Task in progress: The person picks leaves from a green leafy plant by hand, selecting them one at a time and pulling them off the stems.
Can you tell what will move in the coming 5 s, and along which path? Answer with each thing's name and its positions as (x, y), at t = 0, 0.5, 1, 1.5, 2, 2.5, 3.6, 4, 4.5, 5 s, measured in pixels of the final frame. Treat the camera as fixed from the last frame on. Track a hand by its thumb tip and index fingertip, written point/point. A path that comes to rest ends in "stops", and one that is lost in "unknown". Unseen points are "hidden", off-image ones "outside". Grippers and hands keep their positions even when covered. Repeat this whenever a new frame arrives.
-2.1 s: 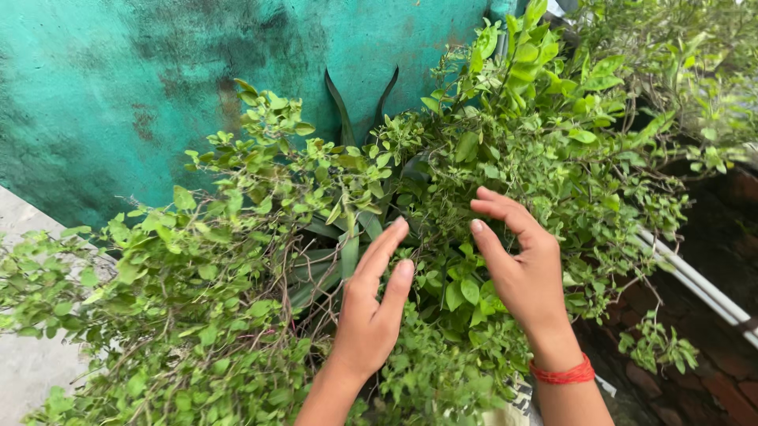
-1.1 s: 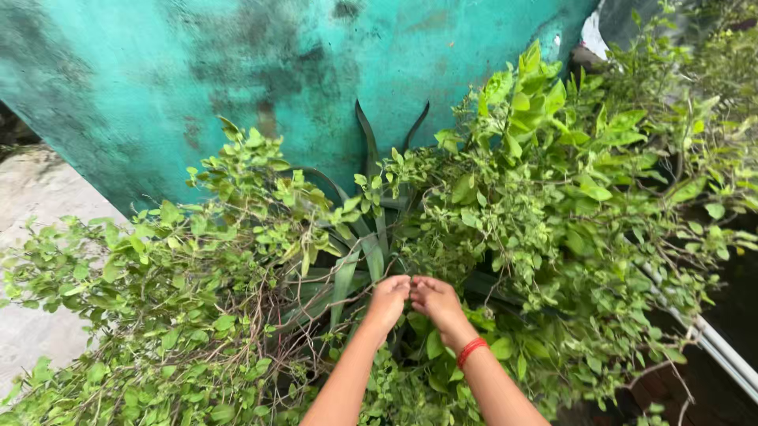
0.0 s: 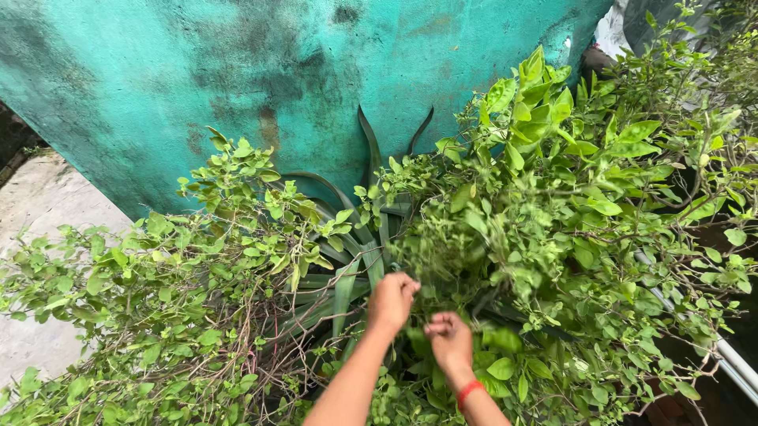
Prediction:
left hand: (415, 284)/(416, 289) (403, 291)/(407, 289) (411, 286)/(405, 274) (419, 287)/(414, 292) (437, 294)/(434, 286) (429, 284)/(429, 289) (413, 308)/(415, 303) (414, 314)/(418, 304) (408, 307)/(412, 313) (424, 334)/(427, 330)
right hand: (429, 330)/(434, 318) (430, 325)/(428, 314) (422, 297)/(418, 283) (437, 304)/(440, 288) (442, 307)/(441, 296) (453, 308)/(449, 300) (425, 314)/(429, 296) (427, 317)/(426, 308) (437, 319)/(435, 307) (436, 329)/(437, 312)

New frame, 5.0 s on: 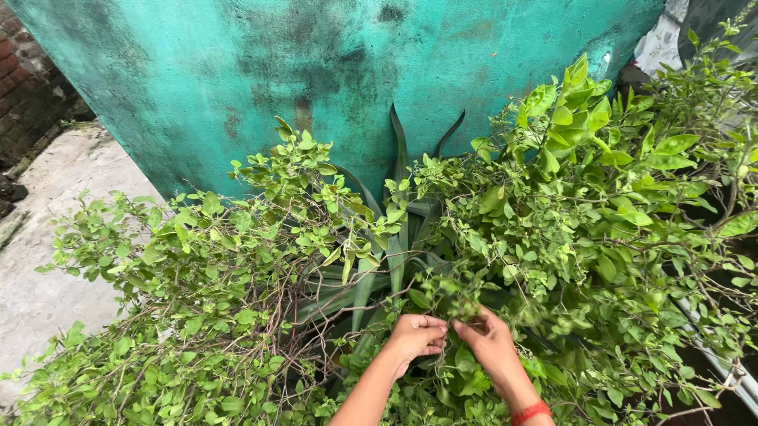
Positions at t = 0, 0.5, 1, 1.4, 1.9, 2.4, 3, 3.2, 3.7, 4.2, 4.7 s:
small green leaves: hidden hidden hidden hidden hidden hidden hidden hidden hidden (474, 355) (486, 382)
left hand: (442, 331)/(445, 328) (447, 340)/(449, 339) (441, 342)/(445, 341) (445, 343)/(447, 343) (440, 347)/(443, 348) (444, 350)/(442, 346) (439, 362)/(435, 357) (431, 361)/(430, 357) (451, 351)/(453, 355) (461, 342)/(460, 338) (425, 344)/(436, 334)
right hand: (457, 326)/(458, 310) (465, 343)/(463, 338) (469, 339)/(468, 333) (452, 356)/(457, 352) (464, 353)/(478, 351) (471, 357)/(466, 342) (491, 331)/(483, 318) (507, 341)/(498, 328) (457, 367)/(460, 354) (474, 356)/(470, 340) (471, 351)/(465, 340)

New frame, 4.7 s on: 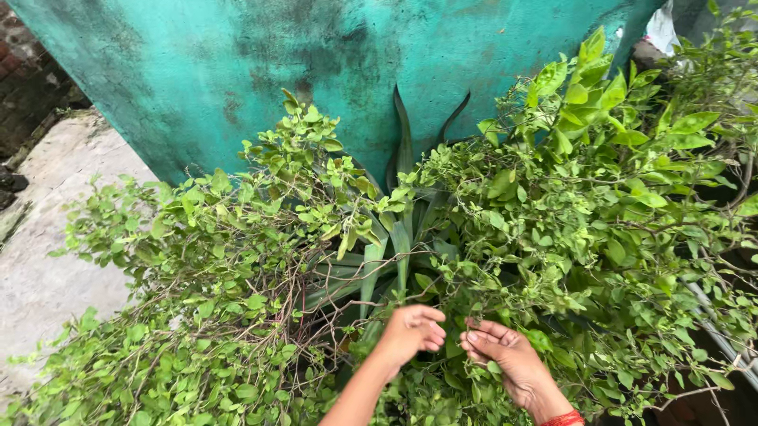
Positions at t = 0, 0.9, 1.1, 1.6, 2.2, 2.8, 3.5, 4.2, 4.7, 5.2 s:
small green leaves: (491, 366) (494, 360) (498, 361) (482, 351) hidden hidden hidden hidden hidden hidden
left hand: (430, 329)/(441, 319) (409, 306)/(414, 310) (417, 308)/(419, 300) (449, 296)/(445, 291) (430, 283)/(435, 283) (424, 282)/(427, 280) (435, 290)/(439, 287) (433, 301)/(439, 298) (436, 291)/(441, 292) (435, 297)/(439, 298)
right hand: (476, 336)/(470, 325) (480, 344)/(469, 323) (483, 344)/(478, 323) (470, 336)/(465, 321) (465, 347)/(460, 332) (439, 308)/(432, 291) (442, 294)/(441, 286) (443, 286)/(439, 275) (449, 299)/(446, 288) (446, 303)/(443, 293)

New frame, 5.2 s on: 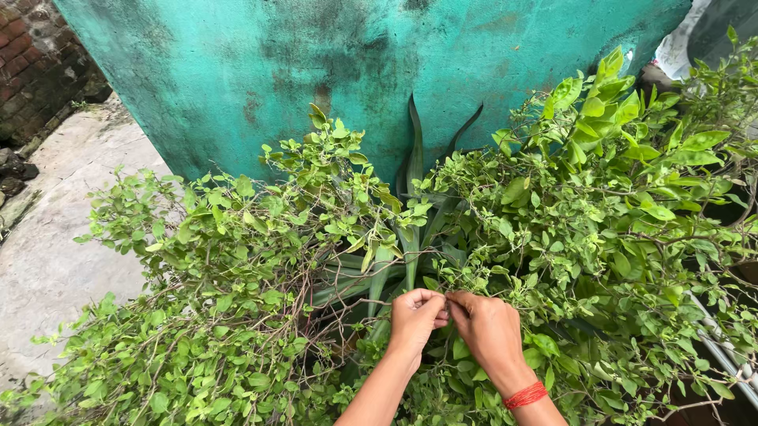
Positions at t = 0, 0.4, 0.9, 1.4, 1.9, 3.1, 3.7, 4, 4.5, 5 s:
left hand: (441, 299)/(445, 301) (435, 286)/(439, 290) (437, 291)/(444, 291) (436, 292)/(445, 292) (440, 297)/(445, 299) (442, 296)/(447, 303) (435, 295)/(441, 296) (438, 308)/(433, 298) (459, 348)/(459, 342) (442, 351)/(451, 352)
right hand: (452, 305)/(449, 295) (451, 308)/(450, 299) (454, 311)/(451, 300) (456, 308)/(453, 298) (463, 304)/(461, 296) (458, 308)/(456, 298) (466, 303)/(465, 294) (466, 305)/(466, 296) (470, 310)/(469, 300) (470, 357)/(467, 344)

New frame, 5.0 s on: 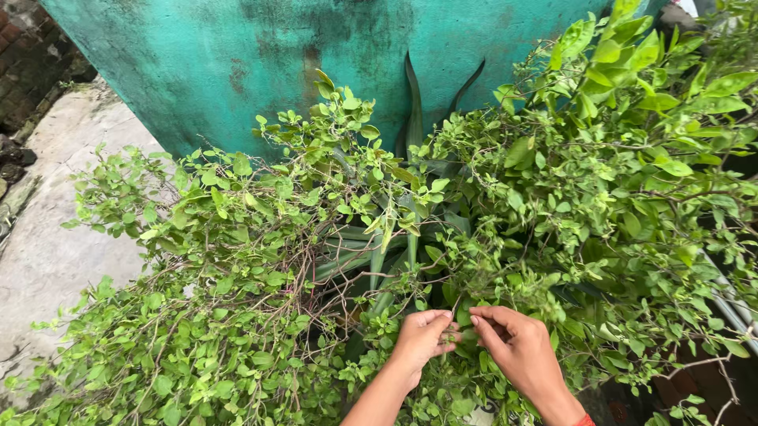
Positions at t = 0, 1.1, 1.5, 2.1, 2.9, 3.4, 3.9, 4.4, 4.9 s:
left hand: (448, 316)/(456, 317) (297, 316)/(305, 300) (268, 344)/(271, 315) (293, 322)/(297, 304) (308, 337)/(306, 337) (323, 373)/(315, 344) (311, 349)/(316, 344) (306, 339)/(322, 347) (300, 338)/(309, 351)
right hand: (477, 323)/(473, 309) (328, 325)/(323, 320) (292, 312)/(293, 326) (312, 324)/(311, 325) (327, 314)/(326, 319) (337, 314)/(333, 323) (322, 321)/(319, 329) (320, 314)/(311, 295) (320, 318)/(312, 312)

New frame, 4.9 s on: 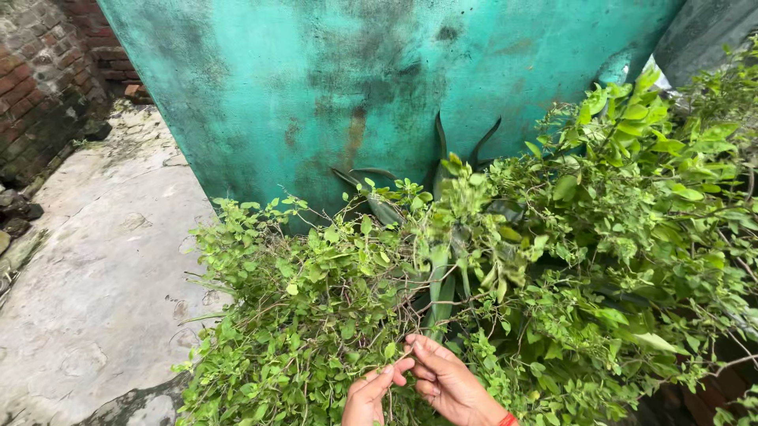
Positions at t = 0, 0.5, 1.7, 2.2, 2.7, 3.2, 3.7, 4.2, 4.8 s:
left hand: (386, 368)/(396, 381) (391, 368)/(400, 381) (396, 378)/(407, 388) (387, 377)/(396, 394) (371, 366)/(384, 378) (380, 359)/(399, 365) (438, 386)/(438, 362) (423, 390)/(418, 371) (422, 393)/(417, 370)
right hand: (419, 345)/(408, 340) (426, 342)/(417, 338) (428, 333)/(428, 335) (461, 311)/(456, 315) (527, 331)/(522, 335) outside (470, 354)/(450, 332) (505, 334)/(497, 321) (500, 327)/(493, 312)

